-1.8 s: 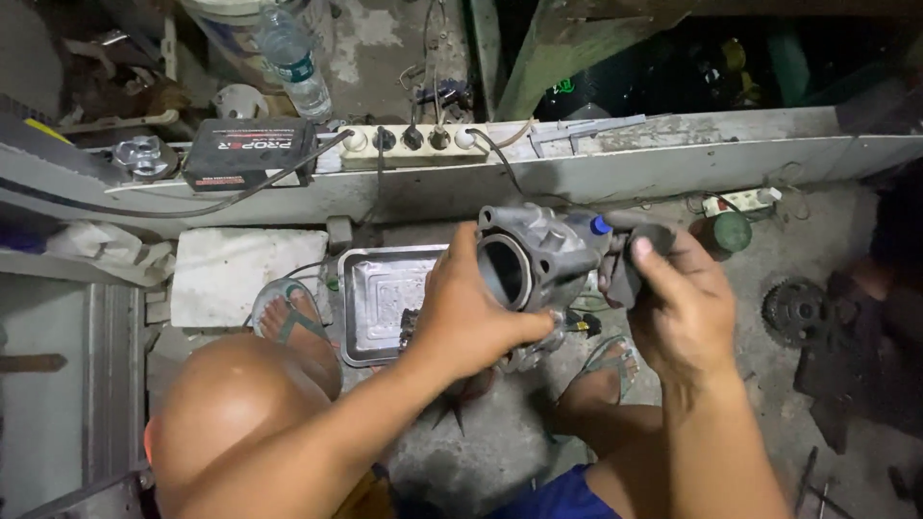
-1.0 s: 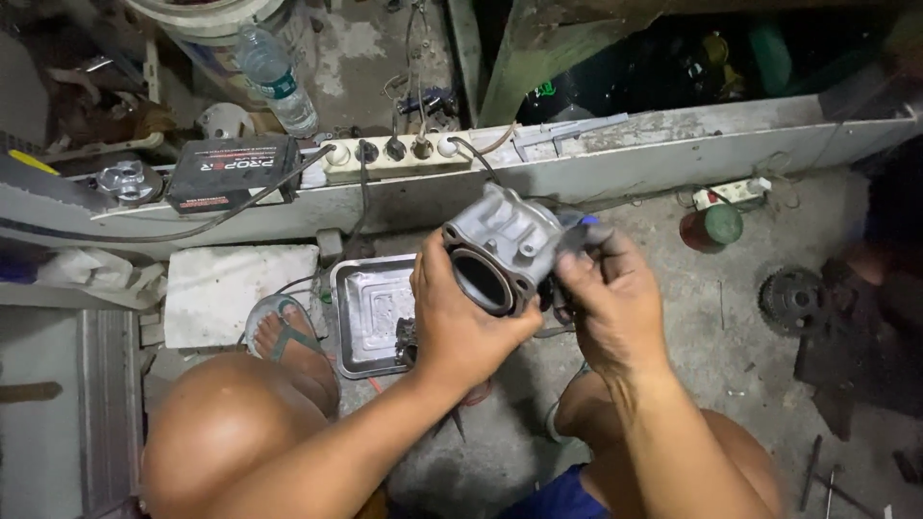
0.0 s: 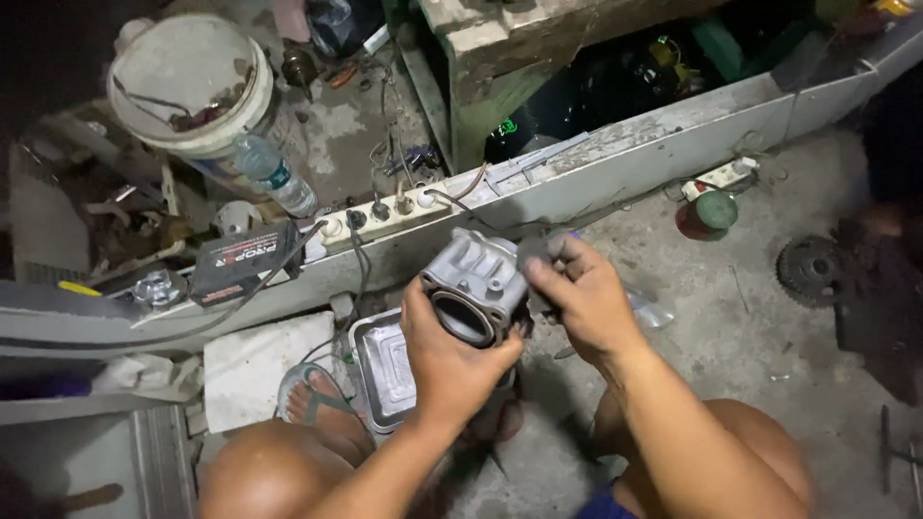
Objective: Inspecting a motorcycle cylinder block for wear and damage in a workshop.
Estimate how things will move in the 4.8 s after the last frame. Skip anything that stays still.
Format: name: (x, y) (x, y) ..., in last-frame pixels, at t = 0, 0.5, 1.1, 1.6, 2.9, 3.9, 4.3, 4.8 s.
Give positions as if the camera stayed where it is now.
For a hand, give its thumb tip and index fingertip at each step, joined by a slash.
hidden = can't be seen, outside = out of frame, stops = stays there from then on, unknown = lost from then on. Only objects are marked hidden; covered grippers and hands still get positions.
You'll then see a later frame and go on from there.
dark grey sandpaper piece: (538, 262) (522, 287) (540, 285) (543, 267) (544, 287) (539, 281) (516, 319) (511, 329)
left hand: (512, 336)/(444, 273) (504, 334)/(430, 263) (511, 320)/(445, 276) (507, 314)/(440, 268) (514, 318)/(439, 274) (504, 332)/(441, 258) (506, 338)/(437, 263) (501, 333)/(429, 264)
right hand: (528, 260)/(537, 264) (507, 313)/(527, 259) (521, 297)/(533, 256) (533, 276)/(530, 258) (522, 298)/(539, 261) (526, 341)/(520, 307) (519, 361)/(514, 318) (510, 378)/(506, 334)

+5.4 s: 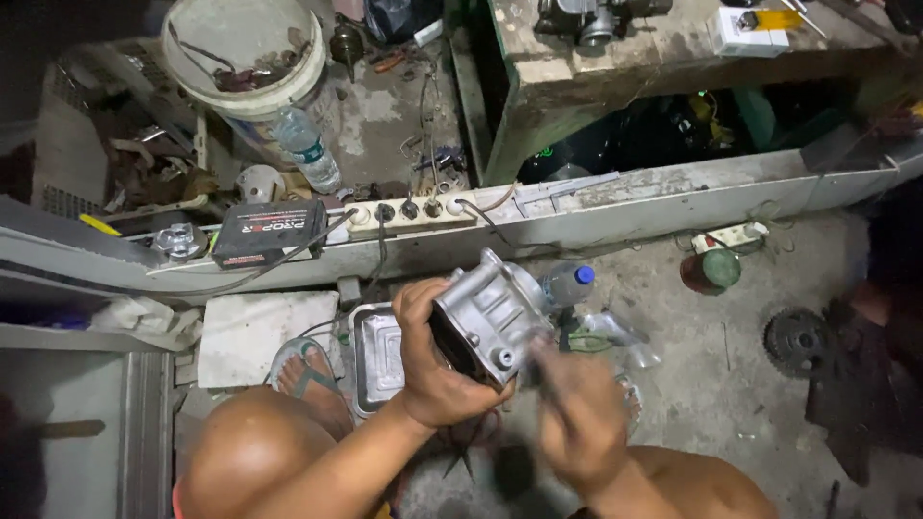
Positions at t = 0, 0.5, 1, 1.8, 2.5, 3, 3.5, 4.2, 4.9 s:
silver motorcycle cylinder block: (489, 320) (494, 325) (497, 323) (494, 319) (494, 320) (488, 314) (491, 313) (490, 310) (512, 375)
dark grey sandpaper piece: (534, 360) (535, 356) (540, 343) (544, 331) (531, 350) (528, 347) (527, 363) (562, 325) (548, 343)
left hand: (513, 370)/(453, 288) (522, 376)/(456, 288) (523, 377)/(459, 287) (521, 372)/(460, 287) (520, 369)/(460, 283) (515, 368)/(456, 283) (517, 362)/(455, 280) (505, 354)/(454, 280) (512, 358)/(485, 351)
right hand: (550, 391)/(537, 352) (542, 387)/(530, 351) (551, 379)/(536, 341) (547, 372)/(540, 328) (534, 385)/(527, 344) (530, 384)/(524, 341) (524, 393)/(519, 352) (571, 346)/(556, 306) (541, 337)/(552, 316)

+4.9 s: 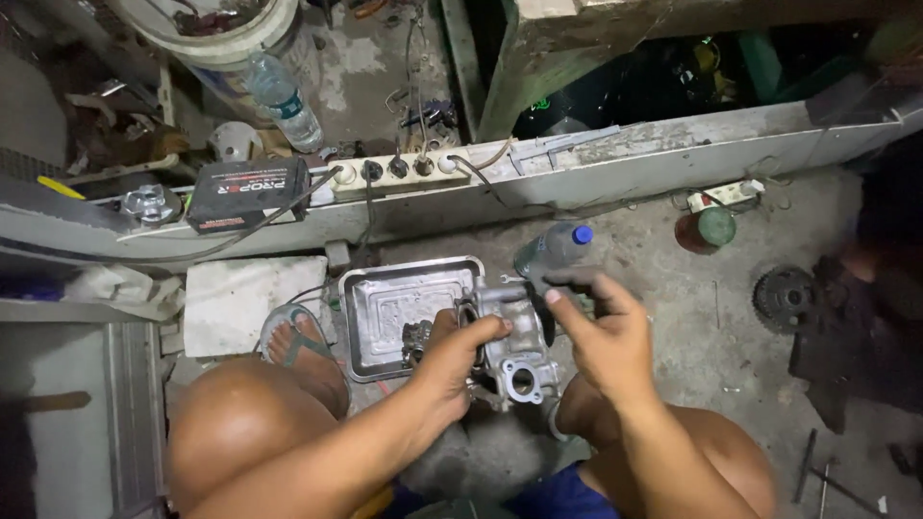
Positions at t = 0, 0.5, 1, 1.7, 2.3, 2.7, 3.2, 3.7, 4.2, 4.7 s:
silver motorcycle cylinder block: (511, 339) (519, 361) (524, 362) (515, 357) (514, 361) (518, 365) (518, 365) (513, 365) (516, 375) (515, 374)
left hand: (511, 321)/(482, 315) (511, 340)/(485, 324) (520, 342)/(501, 324) (523, 319)/(514, 323) (531, 321)/(518, 328) (529, 323)/(517, 329) (525, 322)/(516, 329) (525, 323)/(518, 329) (527, 329)/(515, 331) (524, 343)/(512, 345)
right hand: (542, 299)/(554, 278) (515, 311)/(529, 304) (549, 329)/(550, 328) (544, 328)/(576, 358) (532, 331)/(572, 351) (540, 329)/(572, 354) (540, 329)/(566, 349) (532, 321)/(568, 351) (555, 338)/(551, 321) (550, 322)/(574, 360)

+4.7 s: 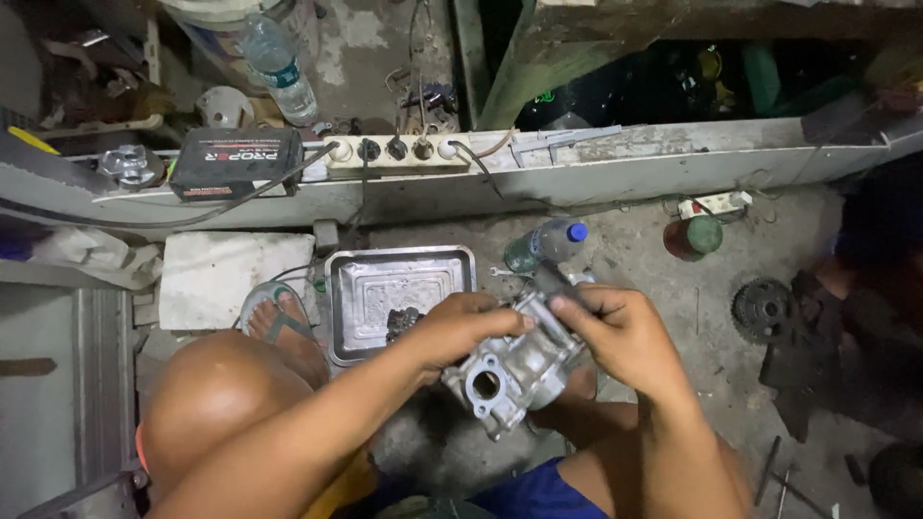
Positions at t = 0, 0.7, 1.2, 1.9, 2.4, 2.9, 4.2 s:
silver motorcycle cylinder block: (516, 363) (516, 341) (517, 337) (516, 336) (516, 336) (517, 337) (513, 326)
dark grey sandpaper piece: (558, 288) (589, 288) (571, 277) (576, 277) (565, 266) (574, 281) (639, 258)
left hand: (530, 332)/(514, 334) (516, 317)/(500, 292) (513, 306)/(487, 280) (522, 306)/(497, 292) (539, 308)/(494, 283) (533, 307)/(514, 294) (511, 290)/(511, 281)
right hand: (556, 313)/(578, 353) (575, 306)/(588, 285) (552, 305)/(554, 288) (566, 306)/(558, 291) (548, 300)/(549, 305) (557, 311)/(559, 311) (611, 270)/(622, 264)

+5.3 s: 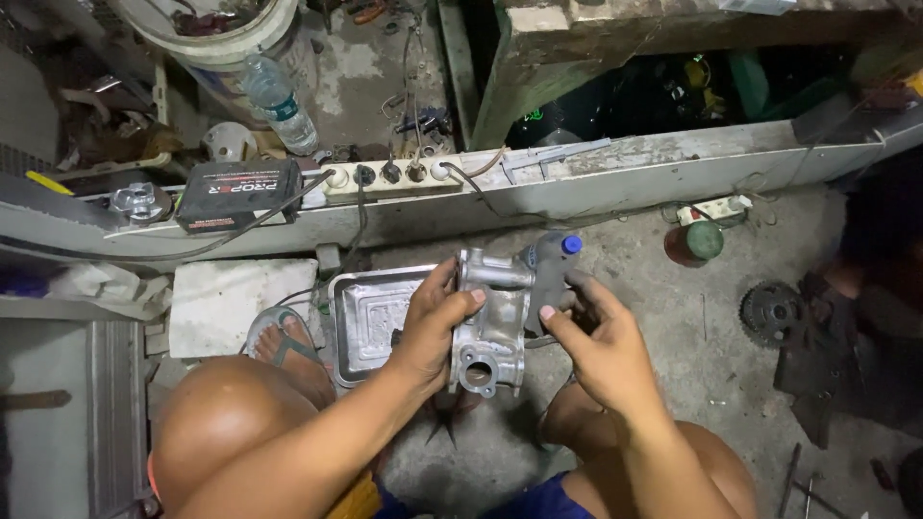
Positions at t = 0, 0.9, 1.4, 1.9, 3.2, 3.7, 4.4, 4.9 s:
silver motorcycle cylinder block: (493, 323) (486, 323) (485, 322) (485, 323) (496, 337) (494, 322) (497, 348) (492, 344)
dark grey sandpaper piece: (548, 285) (542, 284) (538, 284) (538, 297) (610, 321) (605, 293) (530, 306) (520, 299)
left hand: (481, 297)/(476, 260) (478, 291)/(478, 293) (483, 281)/(482, 302) (487, 275)/(489, 295) (453, 291)/(509, 284) (442, 290)/(495, 303) (448, 306)/(502, 308) (450, 298)/(495, 310)
right hand: (539, 316)/(553, 283) (538, 313)/(561, 252) (524, 320)/(551, 253) (513, 321)/(538, 295) (610, 328)/(605, 270) (588, 312)/(603, 264) (536, 319)/(533, 300) (523, 317)/(525, 324)

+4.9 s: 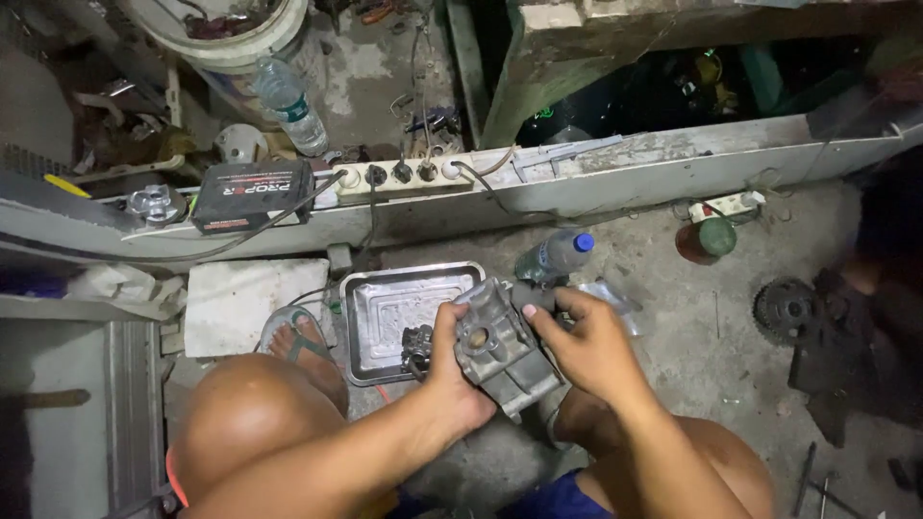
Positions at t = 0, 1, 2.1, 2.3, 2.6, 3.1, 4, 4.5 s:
silver motorcycle cylinder block: (505, 346) (505, 341) (503, 331) (503, 329) (502, 327) (505, 330) (508, 331) (500, 325)
left hand: (463, 299)/(507, 311) (466, 298)/(510, 302) (474, 278)/(503, 302) (471, 272)/(502, 295) (471, 270)/(502, 293) (466, 280)/(504, 292) (470, 280)/(508, 296) (470, 270)/(500, 288)
right hand: (536, 319)/(538, 326) (536, 301)/(536, 322) (528, 306)/(535, 311) (528, 311)/(533, 316) (530, 310)/(535, 318) (536, 298)/(540, 299) (538, 293)/(552, 323) (535, 306)/(548, 323)

